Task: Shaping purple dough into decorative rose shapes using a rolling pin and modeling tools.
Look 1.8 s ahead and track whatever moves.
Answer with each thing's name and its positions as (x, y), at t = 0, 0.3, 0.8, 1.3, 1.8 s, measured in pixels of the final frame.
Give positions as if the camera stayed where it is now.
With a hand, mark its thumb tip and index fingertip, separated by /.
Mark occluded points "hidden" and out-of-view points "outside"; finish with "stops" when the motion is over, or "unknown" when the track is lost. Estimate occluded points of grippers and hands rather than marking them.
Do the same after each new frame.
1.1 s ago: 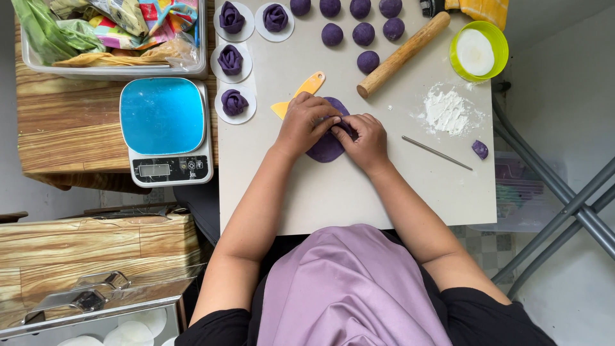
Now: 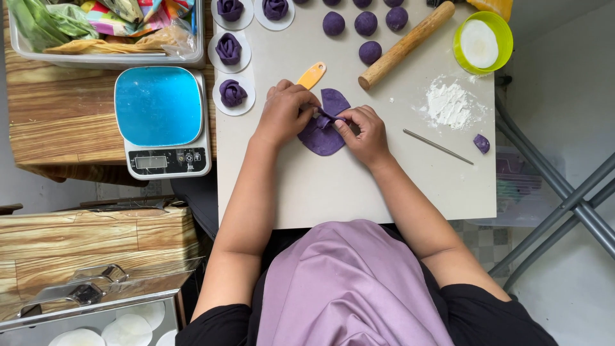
left hand: (315, 108)/(317, 109) (315, 118)/(317, 115) (326, 119)/(325, 115) (320, 124)/(320, 122) (327, 117)/(318, 118)

